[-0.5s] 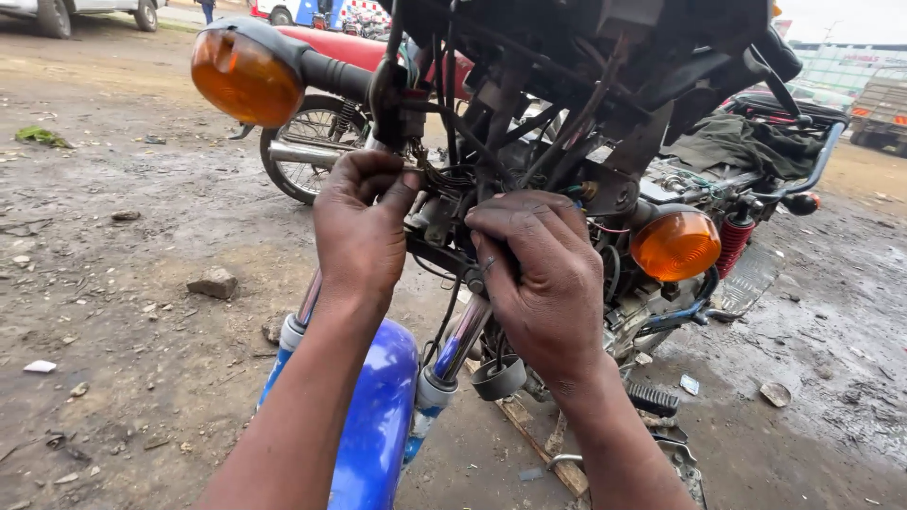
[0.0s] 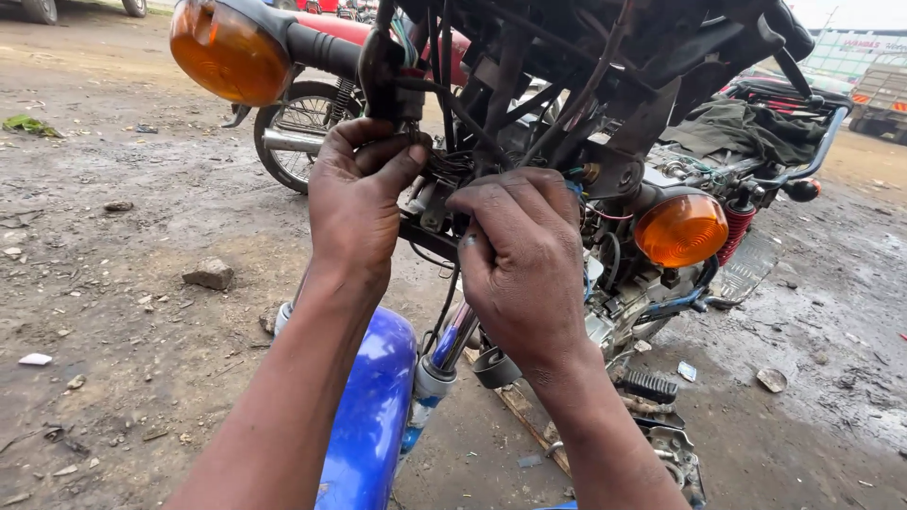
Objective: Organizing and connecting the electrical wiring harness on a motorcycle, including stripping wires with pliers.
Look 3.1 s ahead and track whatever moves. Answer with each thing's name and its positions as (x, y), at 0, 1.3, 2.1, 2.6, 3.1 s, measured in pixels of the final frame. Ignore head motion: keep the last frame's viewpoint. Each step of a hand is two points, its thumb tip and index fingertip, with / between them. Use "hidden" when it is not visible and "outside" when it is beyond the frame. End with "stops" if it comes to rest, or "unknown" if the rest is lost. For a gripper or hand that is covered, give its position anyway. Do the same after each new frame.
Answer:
black wiring harness bundle: (453, 178) (452, 208) (447, 211) stops
left hand: (421, 152)/(385, 129) (417, 152)/(390, 140) (423, 163)/(396, 140) stops
right hand: (484, 227)/(453, 206) (444, 144)/(436, 152) (439, 142)/(435, 145) (443, 146)/(434, 149) (440, 147)/(426, 148)

